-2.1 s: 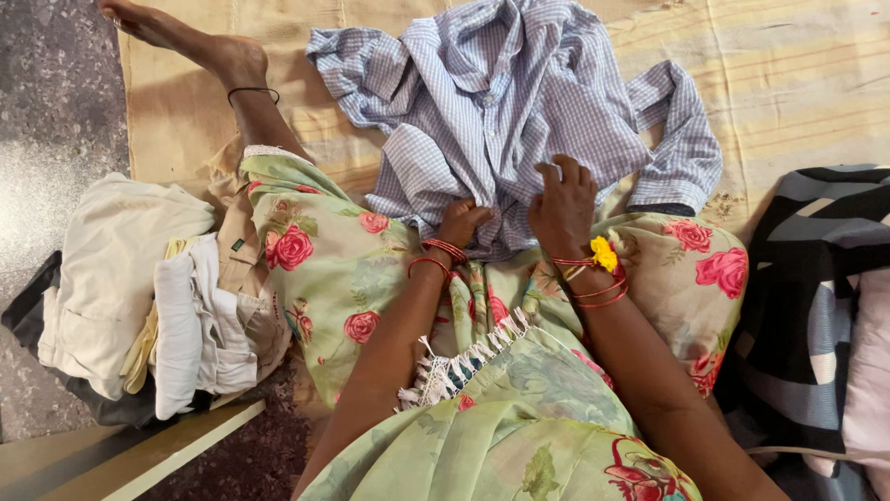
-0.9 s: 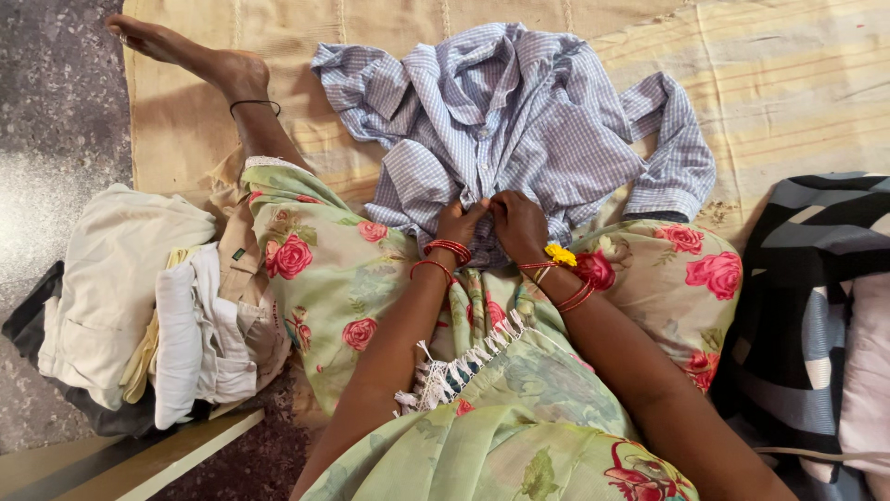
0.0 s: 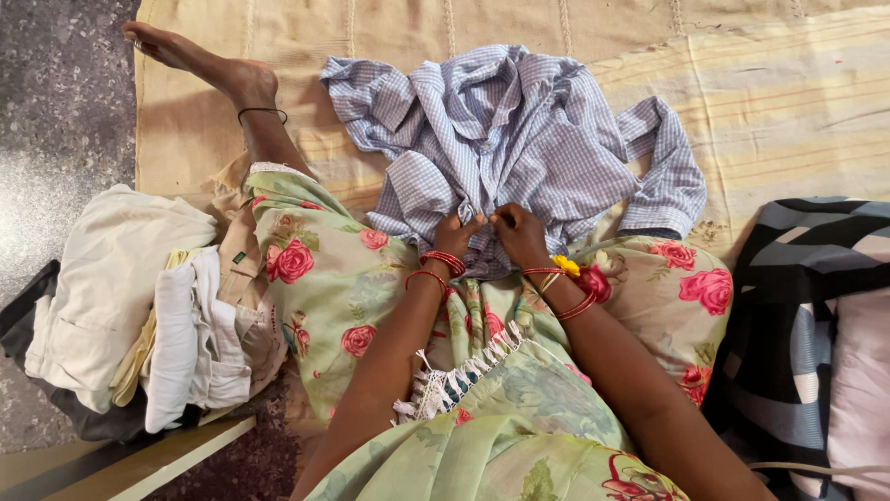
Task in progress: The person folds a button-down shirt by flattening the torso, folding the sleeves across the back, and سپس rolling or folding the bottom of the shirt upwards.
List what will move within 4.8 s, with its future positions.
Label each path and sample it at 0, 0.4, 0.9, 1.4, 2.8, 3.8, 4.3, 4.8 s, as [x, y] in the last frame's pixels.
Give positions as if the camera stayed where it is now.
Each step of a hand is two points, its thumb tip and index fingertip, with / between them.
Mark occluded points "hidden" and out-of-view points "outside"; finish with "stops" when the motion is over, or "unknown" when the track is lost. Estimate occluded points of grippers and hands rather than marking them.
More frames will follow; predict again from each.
blue checked button-down shirt: [501, 156] [508, 154] [507, 155] [504, 165] [509, 168] [512, 148] [514, 144] [512, 161]
left hand: [483, 215]/[463, 234] [485, 233]/[483, 235] [479, 218]/[475, 217] [484, 208]/[480, 222] [482, 211]/[483, 217] [484, 215]/[480, 219] [465, 202]/[461, 206] [484, 275]/[479, 268]
right hand: [494, 219]/[499, 215] [490, 208]/[496, 189] [505, 186]/[504, 182] [491, 213]/[490, 207] [492, 215]/[494, 207] [552, 130]/[564, 107] [559, 181]/[558, 166] [563, 262]/[563, 243]

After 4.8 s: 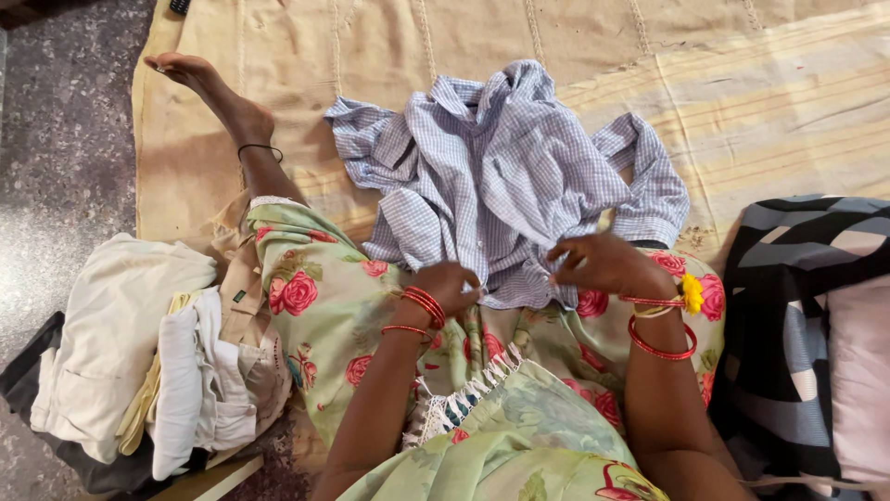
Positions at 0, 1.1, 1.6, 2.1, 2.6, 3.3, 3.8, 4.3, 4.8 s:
blue checked button-down shirt: [498, 184] [493, 184] [496, 190] [493, 188] [494, 190] [496, 190] [495, 189] [491, 178] [472, 189]
left hand: [477, 295]/[472, 289] [475, 221]/[472, 217] [480, 219]/[475, 220] [475, 221]/[477, 220] [481, 222]/[479, 214] [485, 222]/[481, 211] [491, 218]/[477, 208] [479, 209]/[484, 207] [469, 240]/[470, 232]
right hand: [553, 279]/[552, 260] [499, 210]/[496, 198] [499, 213]/[502, 214] [494, 209]/[499, 210] [485, 219]/[489, 212] [486, 221]/[490, 217] [483, 220]/[491, 213] [501, 215]/[485, 200] [493, 242]/[496, 227]

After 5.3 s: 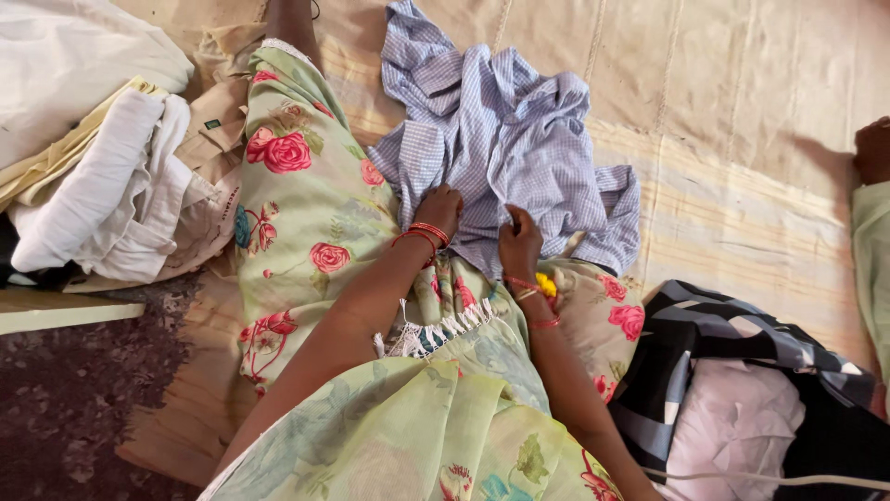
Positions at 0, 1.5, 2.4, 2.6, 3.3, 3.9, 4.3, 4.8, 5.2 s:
left hand: [457, 210]/[458, 207] [501, 203]/[503, 196] [507, 199]/[498, 203] [506, 205]/[505, 202] [508, 201]/[504, 196] [509, 204]/[508, 199] [506, 206]/[505, 199] [502, 205]/[498, 187] [504, 206]/[498, 188]
right hand: [507, 225]/[509, 207] [517, 212]/[511, 209] [530, 204]/[522, 207] [514, 207]/[513, 202] [517, 208]/[515, 197] [525, 207]/[518, 201] [511, 212]/[512, 207] stops

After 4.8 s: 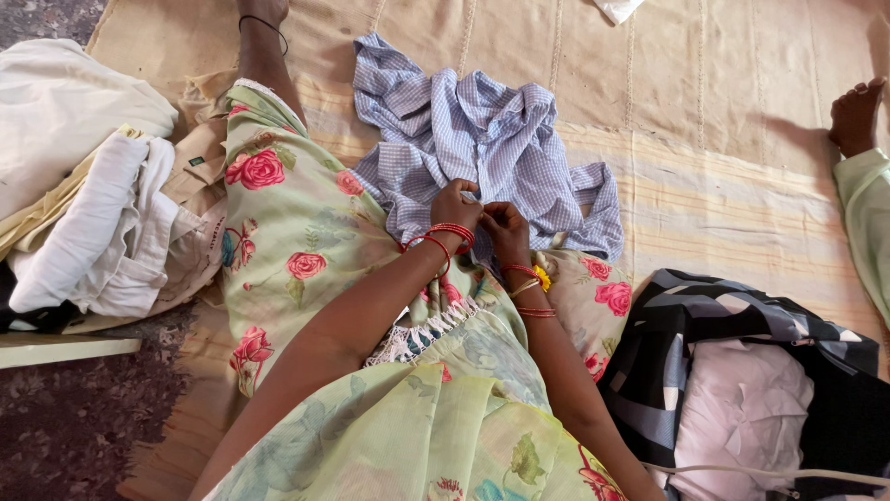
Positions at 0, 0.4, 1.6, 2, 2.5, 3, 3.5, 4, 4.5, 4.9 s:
left hand: [478, 205]/[472, 190] [480, 206]/[473, 190] [494, 220]/[484, 210] [479, 173]/[468, 170] [439, 133]/[433, 129] [472, 153]/[479, 143] [487, 192]/[490, 184] [485, 198]/[481, 169] [473, 212]/[487, 190] [488, 206]/[487, 199]
right hand: [482, 214]/[485, 211] [483, 213]/[485, 207] [504, 200]/[505, 207] [490, 207]/[489, 210] [496, 206]/[495, 206] [514, 202]/[514, 201] [504, 202]/[502, 201] [513, 198]/[511, 198] [504, 197]/[503, 199] [496, 201]/[497, 203]

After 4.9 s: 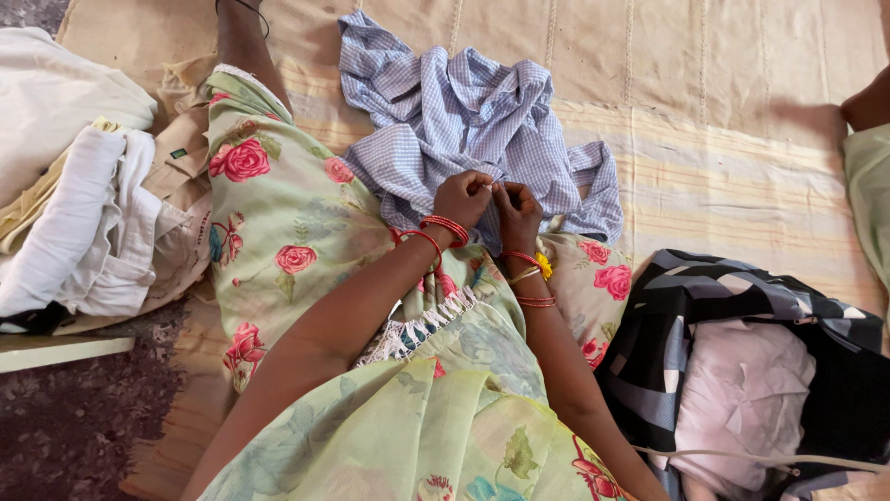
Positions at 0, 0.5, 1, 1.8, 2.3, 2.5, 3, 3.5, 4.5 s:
blue checked button-down shirt: [473, 145] [480, 148] [491, 149] [484, 149] stops
left hand: [489, 192]/[488, 184] [483, 193]/[483, 185] [483, 195]/[488, 188] [479, 195]/[488, 177] [483, 199]/[481, 179] [483, 194]/[478, 178] [478, 188]/[479, 181] [482, 172]/[498, 161] [484, 191]/[489, 180]
right hand: [497, 187]/[498, 189] [502, 188]/[503, 192] [493, 198]/[499, 195] [493, 200]/[486, 200] [483, 204]/[486, 202] [485, 202]/[491, 201] [491, 197]/[492, 198] [488, 199]/[490, 191] [501, 192]/[499, 197]

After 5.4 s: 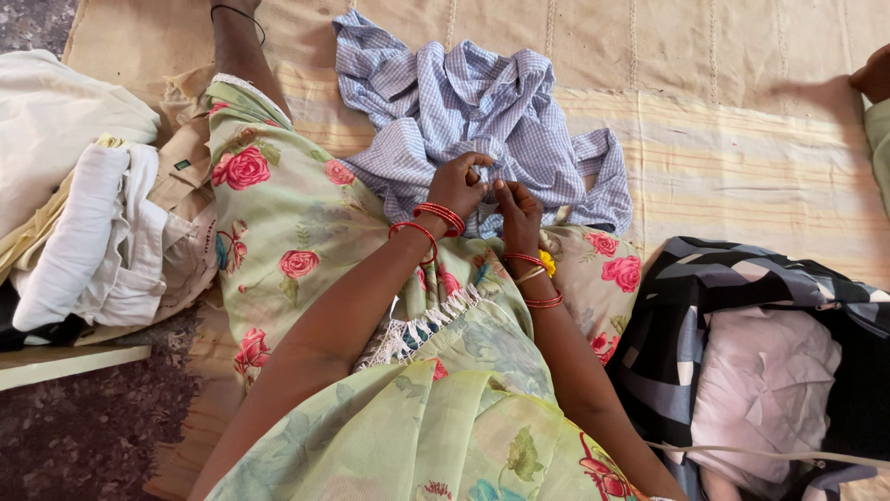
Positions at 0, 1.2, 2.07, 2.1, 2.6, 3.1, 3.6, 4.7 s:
left hand: [485, 187]/[489, 163] [484, 184]/[484, 161] [481, 185]/[480, 161] [481, 186]/[480, 162] [483, 181]/[477, 153] [482, 184]/[472, 157] [478, 182]/[479, 174] [463, 115]/[470, 85]
right hand: [501, 185]/[494, 188] [492, 188]/[486, 185] [488, 192]/[487, 188] [487, 193]/[487, 188] [484, 191]/[489, 189] [489, 191]/[491, 187] [485, 190]/[489, 182] [500, 161]/[504, 152]

